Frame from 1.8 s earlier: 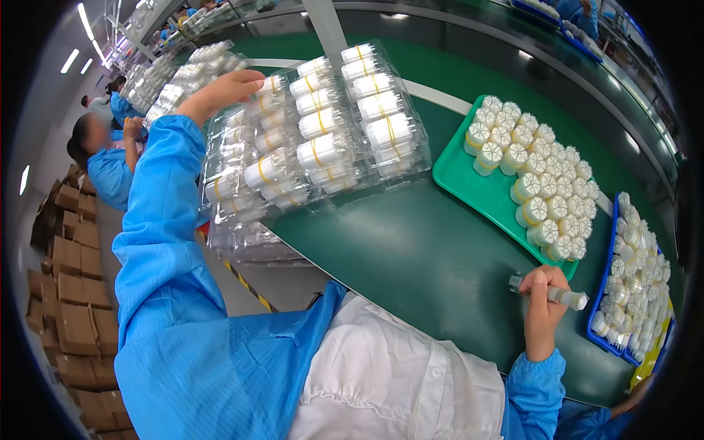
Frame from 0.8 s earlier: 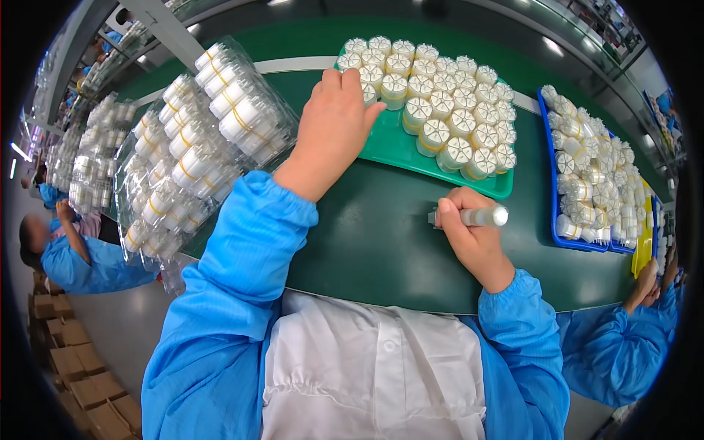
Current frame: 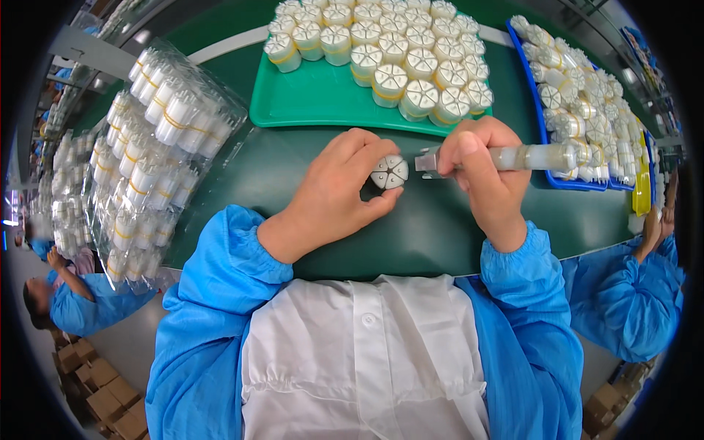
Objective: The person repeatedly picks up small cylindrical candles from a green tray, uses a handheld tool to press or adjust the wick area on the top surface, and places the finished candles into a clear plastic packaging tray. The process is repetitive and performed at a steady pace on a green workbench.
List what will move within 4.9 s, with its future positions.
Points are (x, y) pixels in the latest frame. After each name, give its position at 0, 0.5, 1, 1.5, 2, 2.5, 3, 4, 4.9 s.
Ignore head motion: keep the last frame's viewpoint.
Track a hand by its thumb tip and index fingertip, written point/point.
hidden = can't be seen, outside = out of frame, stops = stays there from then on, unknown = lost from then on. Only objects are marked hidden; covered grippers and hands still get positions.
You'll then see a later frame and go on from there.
handheld metal-tipped tool with white handle: (497, 158) (475, 165) (472, 172) (479, 166) (480, 161) (483, 162) (483, 167) (493, 154) (487, 163)
white candle bundle with yellow band: (388, 173) (395, 174) (396, 178) (397, 177) (397, 177) (399, 177) (287, 157) (260, 155) (260, 155)
white candle bundle with yellow band: (388, 85) (388, 85) (388, 85) (388, 85) (388, 85) (388, 85) (388, 85) (381, 163) (393, 177)
left hand: (389, 188)/(397, 149) (393, 189)/(402, 148) (395, 192)/(404, 145) (401, 197)/(407, 143) (400, 199)/(403, 145) (401, 202)/(405, 146) (298, 169)/(292, 133) (382, 177)/(382, 135) (394, 195)/(399, 146)
right hand: (456, 138)/(458, 160) (425, 148)/(435, 170) (424, 155)/(433, 177) (429, 150)/(440, 174) (434, 148)/(443, 173) (439, 145)/(446, 169) (443, 146)/(451, 169) (457, 131)/(458, 158) (444, 143)/(449, 168)

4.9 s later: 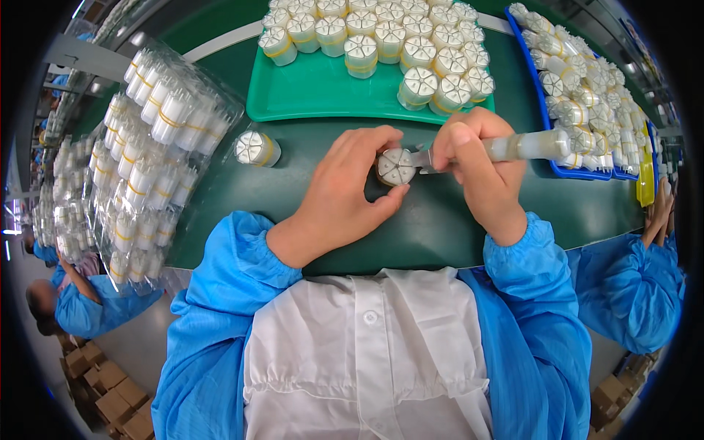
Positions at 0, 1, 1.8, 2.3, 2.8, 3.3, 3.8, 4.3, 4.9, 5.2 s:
handheld metal-tipped tool with white handle: (491, 151) (493, 145) (491, 143) (491, 150) (481, 147) (476, 152) (473, 153) (466, 158) (489, 156) (483, 161)
white candle bundle with yellow band: (257, 148) (257, 148) (257, 148) (257, 148) (260, 146) (81, 201) hidden hidden hidden hidden
white candle bundle with yellow band: (395, 167) (398, 168) (406, 170) (350, 207) hidden hidden hidden hidden hidden hidden
white candle bundle with yellow band: (277, 45) (277, 45) (277, 45) (277, 45) (277, 45) (277, 45) (277, 45) (277, 45) (372, 158) (388, 174)
left hand: (396, 185)/(400, 135) (395, 187)/(401, 129) (399, 190)/(414, 132) (352, 218)/(355, 175) (277, 160)/(254, 126) (90, 193)/(75, 188) (99, 189)/(98, 174) (249, 68)/(236, 38) (375, 170)/(373, 125) (390, 191)/(397, 150)
right hand: (446, 130)/(452, 157) (451, 125)/(454, 153) (443, 130)/(449, 155) (458, 125)/(461, 151) (453, 125)/(457, 151) (446, 131)/(452, 155) (444, 134)/(448, 158) (426, 142)/(435, 165) (449, 134)/(453, 157) (437, 143)/(442, 167)

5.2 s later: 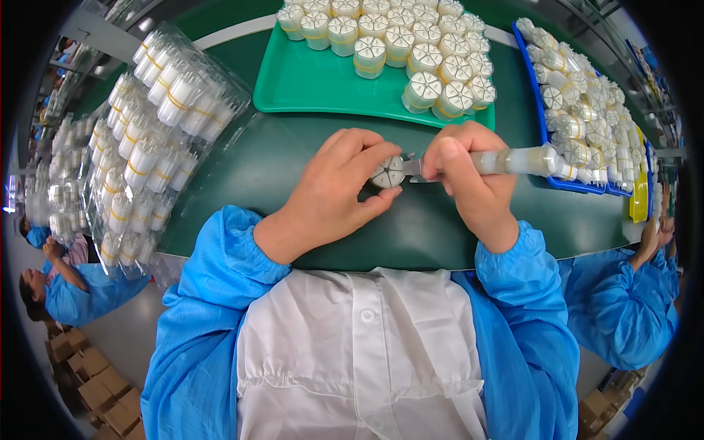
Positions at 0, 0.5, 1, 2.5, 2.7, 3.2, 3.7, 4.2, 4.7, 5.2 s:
handheld metal-tipped tool with white handle: (480, 163) (475, 163) (474, 159) (478, 156) (479, 153) (475, 155) (486, 156) (485, 152) (489, 151) (483, 158)
white candle bundle with yellow band: (386, 172) (387, 172) (391, 172) (397, 172) (393, 171) (324, 152) (259, 138) stops
white candle bundle with yellow band: (370, 56) (370, 56) (370, 56) (370, 56) (370, 56) (370, 56) (378, 64) (399, 165) stops
left hand: (387, 189)/(397, 149) (386, 186)/(390, 142) (386, 186)/(390, 134) (400, 198)/(405, 133) (395, 194)/(399, 134) (295, 123)/(287, 86) (387, 82)/(379, 45) (400, 183)/(410, 141) (394, 183)/(405, 129) (400, 186)/(413, 137)
right hand: (437, 143)/(440, 167) (431, 144)/(441, 171) (429, 143)/(436, 166) (434, 142)/(440, 164) (440, 138)/(445, 160) (435, 135)/(442, 160) (447, 134)/(451, 159) (446, 131)/(447, 155) (451, 129)/(455, 155) (439, 138)/(444, 162)

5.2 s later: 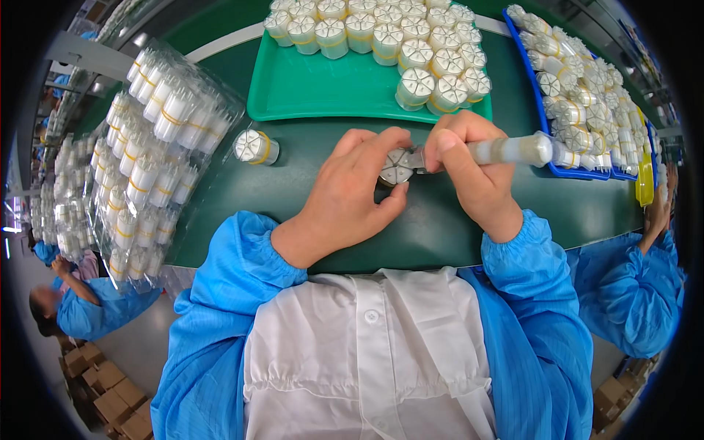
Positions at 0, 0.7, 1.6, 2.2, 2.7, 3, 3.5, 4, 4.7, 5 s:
handheld metal-tipped tool with white handle: (480, 153) (480, 145) (488, 144) (477, 144) (474, 157) (475, 149) (469, 155) (464, 152) (449, 170) (500, 150)
white candle bundle with yellow band: (256, 147) (256, 147) (256, 147) (256, 147) (256, 147) (265, 141) (84, 184) (99, 191) hidden hidden
white candle bundle with yellow band: (396, 166) (398, 167) (396, 165) (398, 166) (268, 200) hidden hidden hidden hidden hidden
white candle bundle with yellow band: (415, 89) (415, 89) (415, 89) (415, 89) (415, 89) (415, 89) (415, 89) (415, 89) (415, 86) (395, 105)
left hand: (400, 186)/(408, 135) (400, 187)/(410, 130) (392, 185)/(401, 122) (397, 187)/(408, 119) (289, 202)/(262, 154) (276, 158)/(247, 125) (83, 185)/(70, 179) (87, 172)/(86, 174) (416, 101)/(409, 62) (410, 129)/(398, 81)
right hand: (433, 136)/(441, 160) (435, 129)/(441, 154) (445, 125)/(449, 151) (433, 130)/(440, 154) (436, 136)/(445, 161) (445, 130)/(450, 152) (441, 135)/(445, 157) (434, 135)/(440, 157) (403, 157)/(424, 173) (452, 127)/(455, 151)

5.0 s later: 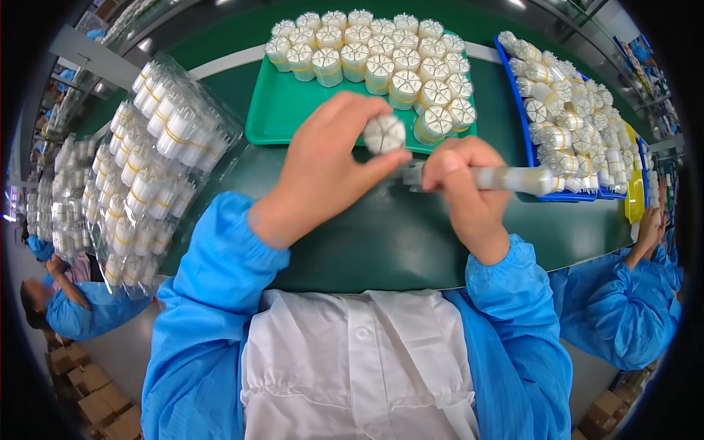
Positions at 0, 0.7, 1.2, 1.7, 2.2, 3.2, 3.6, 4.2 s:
handheld metal-tipped tool with white handle: (480, 178) (452, 191) (455, 183) (458, 179) (462, 180) (481, 173) (490, 169) (530, 153)
white candle bundle with yellow band: (384, 134) (376, 199) (377, 197) (379, 196) (379, 195) (349, 183) (290, 175) (288, 174)
left hand: (397, 157)/(387, 112) (382, 213)/(379, 174) (377, 213)/(385, 169) (380, 215)/(384, 163) (375, 215)/(382, 163) (356, 201)/(355, 155) (307, 179)/(295, 144) (429, 145)/(426, 108)
right hand: (434, 157)/(438, 179) (407, 175)/(418, 198) (409, 170)/(419, 191) (416, 166)/(423, 189) (422, 162)/(429, 188) (449, 150)/(447, 174) (469, 140)/(460, 163) (520, 118)/(508, 142)

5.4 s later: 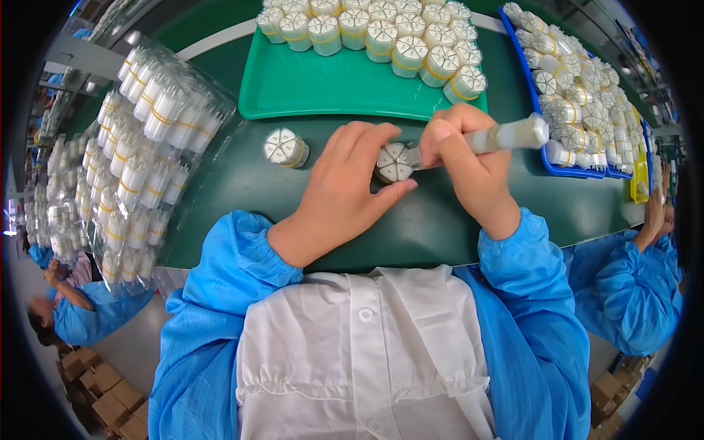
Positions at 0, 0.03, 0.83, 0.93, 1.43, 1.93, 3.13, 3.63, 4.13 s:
handheld metal-tipped tool with white handle: (477, 142) (481, 138) (488, 137) (488, 138) (477, 138) (480, 148) (475, 140) (470, 149) (470, 154)
white candle bundle with yellow band: (286, 148) (286, 148) (286, 148) (286, 148) (286, 148) (286, 148) (148, 181) (93, 209) (97, 216)
left hand: (388, 180)/(394, 124) (388, 180)/(394, 124) (396, 189)/(402, 122) (400, 189)/(404, 121) (399, 187)/(400, 120) (398, 187)/(412, 122) (151, 187)/(126, 168) (95, 206)/(82, 202) (98, 214)/(93, 201)
right hand: (434, 123)/(442, 151) (438, 121)/(445, 149) (448, 118)/(455, 149) (444, 121)/(451, 152) (429, 126)/(443, 155) (432, 132)/(443, 157) (447, 120)/(452, 145) (437, 127)/(445, 151) (437, 133)/(446, 156)

